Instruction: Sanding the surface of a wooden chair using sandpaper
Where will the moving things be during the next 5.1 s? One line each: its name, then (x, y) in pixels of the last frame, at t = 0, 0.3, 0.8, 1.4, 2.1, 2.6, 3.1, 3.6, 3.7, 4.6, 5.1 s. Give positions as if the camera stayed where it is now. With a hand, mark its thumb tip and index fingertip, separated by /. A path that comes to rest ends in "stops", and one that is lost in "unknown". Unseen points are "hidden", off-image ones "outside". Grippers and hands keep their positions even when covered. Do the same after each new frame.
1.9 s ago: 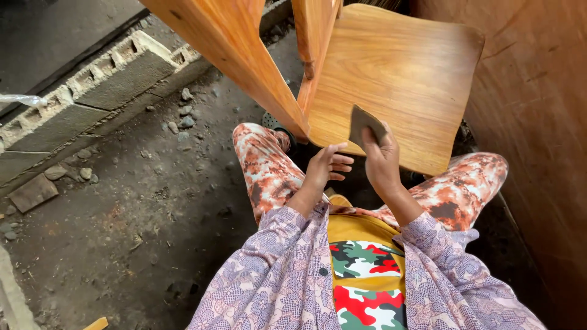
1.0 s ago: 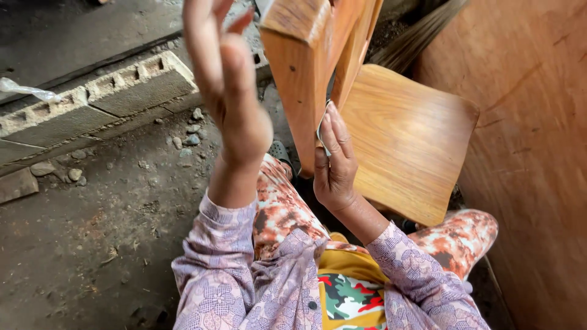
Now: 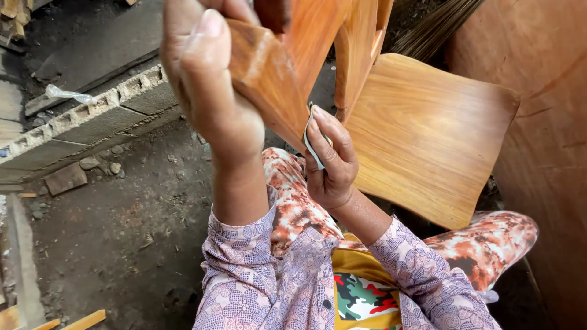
folded gray sandpaper: (310, 139) (324, 159) (314, 144) (312, 141) (315, 130) (329, 142) (324, 148) (327, 138) (325, 137) (325, 134) (336, 135)
left hand: (216, 23)/(238, 38) (222, 24)/(235, 30) (227, 22)/(240, 32) (238, 25)/(241, 31) (240, 24)/(238, 24) (233, 27)/(234, 32) (225, 35)/(230, 41) (232, 35)/(235, 35) (236, 30)/(239, 31) (234, 30)/(246, 28) (234, 30)/(245, 26)
right hand: (313, 153)/(311, 129) (324, 165)/(322, 149) (318, 163)/(312, 139) (315, 150)/(312, 125) (317, 137)/(308, 112) (331, 154)/(325, 135) (331, 159)/(323, 138) (337, 155)/(325, 134) (336, 157)/(322, 133) (325, 133)/(323, 95) (342, 123)/(333, 127)

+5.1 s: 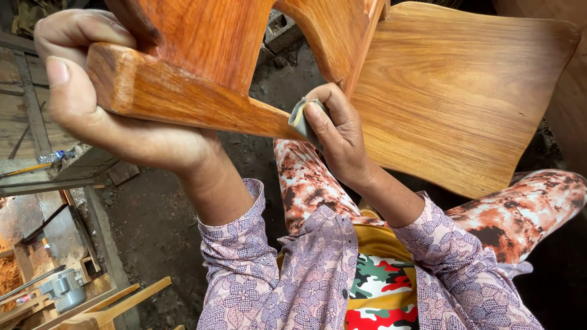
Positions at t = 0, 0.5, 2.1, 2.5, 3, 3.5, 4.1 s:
folded gray sandpaper: (305, 119) (277, 119) (416, 155) (437, 168) (460, 195) (455, 193) (438, 188)
left hand: (58, 69)/(111, 47) (55, 73)/(114, 50) (83, 114)/(116, 68) (138, 128)/(145, 107) (445, 158)/(454, 137) (464, 183)/(464, 185) (445, 179)/(438, 179)
right hand: (308, 107)/(304, 111) (267, 109)/(285, 111) (432, 132)/(422, 141) (429, 157)/(438, 150) (477, 177)/(470, 162) (485, 176)/(475, 164) (450, 173)/(453, 167)

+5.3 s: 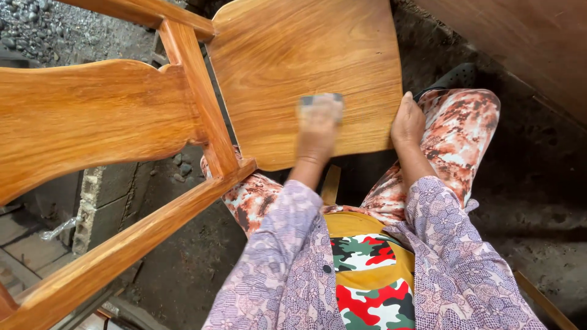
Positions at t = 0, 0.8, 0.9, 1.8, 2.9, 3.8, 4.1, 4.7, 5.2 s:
folded gray sandpaper: (320, 106) (283, 87) (240, 94) (229, 80) (304, 28) (296, 6) (283, 27) (259, 67) (264, 117)
left hand: (332, 120)/(339, 105) (295, 100)/(299, 83) (256, 99)/(252, 83) (248, 77)/(238, 65) (325, 40)/(322, 17) (319, 5)/outside (333, 12)/(341, 6) (275, 75)/(268, 58) (278, 124)/(275, 113)
right hand: (410, 92)/(398, 103) (406, 89)/(394, 104) (406, 89)/(393, 105) (404, 91)/(395, 108) (405, 92)/(397, 108) (406, 92)/(399, 110) (406, 95)/(399, 111) (405, 93)/(396, 108) (401, 104)/(401, 104)

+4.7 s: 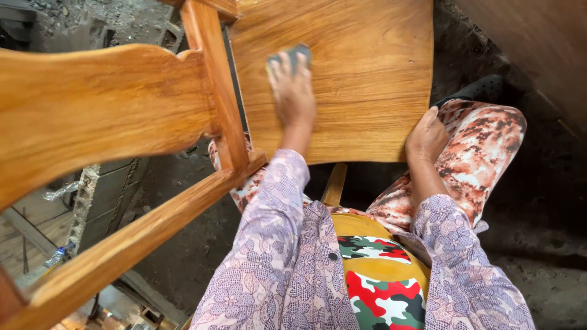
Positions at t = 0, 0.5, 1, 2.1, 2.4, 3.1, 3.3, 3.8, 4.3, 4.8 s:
folded gray sandpaper: (289, 60) (286, 112) (370, 153) (432, 147) (409, 141) (415, 90) (411, 130) (414, 17) (418, 16) (413, 127)
left hand: (304, 71)/(300, 53) (299, 121)/(298, 109) (379, 168)/(387, 157) (321, 116)/(322, 100) (305, 111)/(293, 90) stops
right hand: (437, 108)/(422, 120) (431, 119)/(429, 118) (403, 158)/(411, 146) (434, 145)/(440, 125) (405, 144)/(414, 125) (412, 90)/(424, 67) (408, 132)/(420, 111) (404, 13)/outside (412, 16)/outside (408, 124)/(433, 105)

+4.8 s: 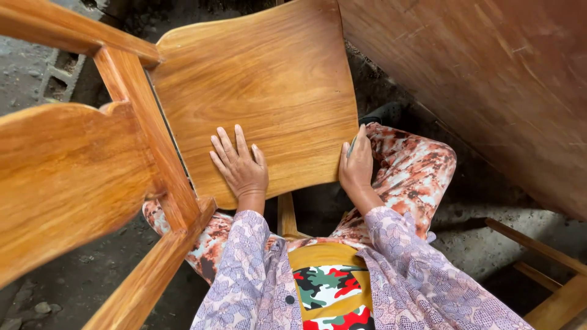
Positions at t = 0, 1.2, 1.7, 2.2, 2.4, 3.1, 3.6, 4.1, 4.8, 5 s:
folded gray sandpaper: (352, 146) (362, 158) (312, 140) (331, 90) (266, 121) (251, 103) (280, 70) (324, 29) (304, 4) (312, 8)
right hand: (347, 145)/(363, 125) (356, 165)/(364, 144) (299, 153)/(298, 133) (322, 100)/(322, 82) (259, 135)/(253, 119) (243, 116)/(239, 98) (275, 83)/(265, 64) (319, 42)/(317, 22) (301, 12)/outside (309, 6)/outside

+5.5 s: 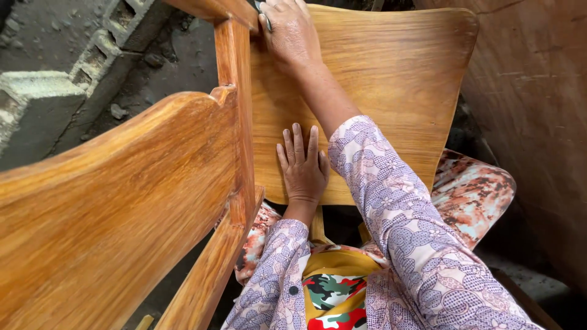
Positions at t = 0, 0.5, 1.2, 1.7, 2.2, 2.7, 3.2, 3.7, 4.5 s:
folded gray sandpaper: (263, 14) (458, 24) (406, 111) (409, 175) (333, 190) (376, 199) (292, 186) (356, 203) (334, 205)
left hand: (322, 153)/(314, 128) (321, 153)/(313, 129) (320, 155)/(313, 131) (369, 188)/(353, 156) (338, 189)/(342, 176) (374, 211)/(395, 201) (289, 195)/(302, 179) (354, 212)/(373, 202) (337, 216)/(351, 204)
right hand: (262, 17)/(263, 15) (463, 16)/(459, 17) (395, 121)/(397, 107) (424, 174)/(432, 166) (453, 184)/(452, 178) (432, 172)/(421, 165) (429, 173)/(418, 172) (429, 177)/(420, 179) (433, 174)/(420, 174)

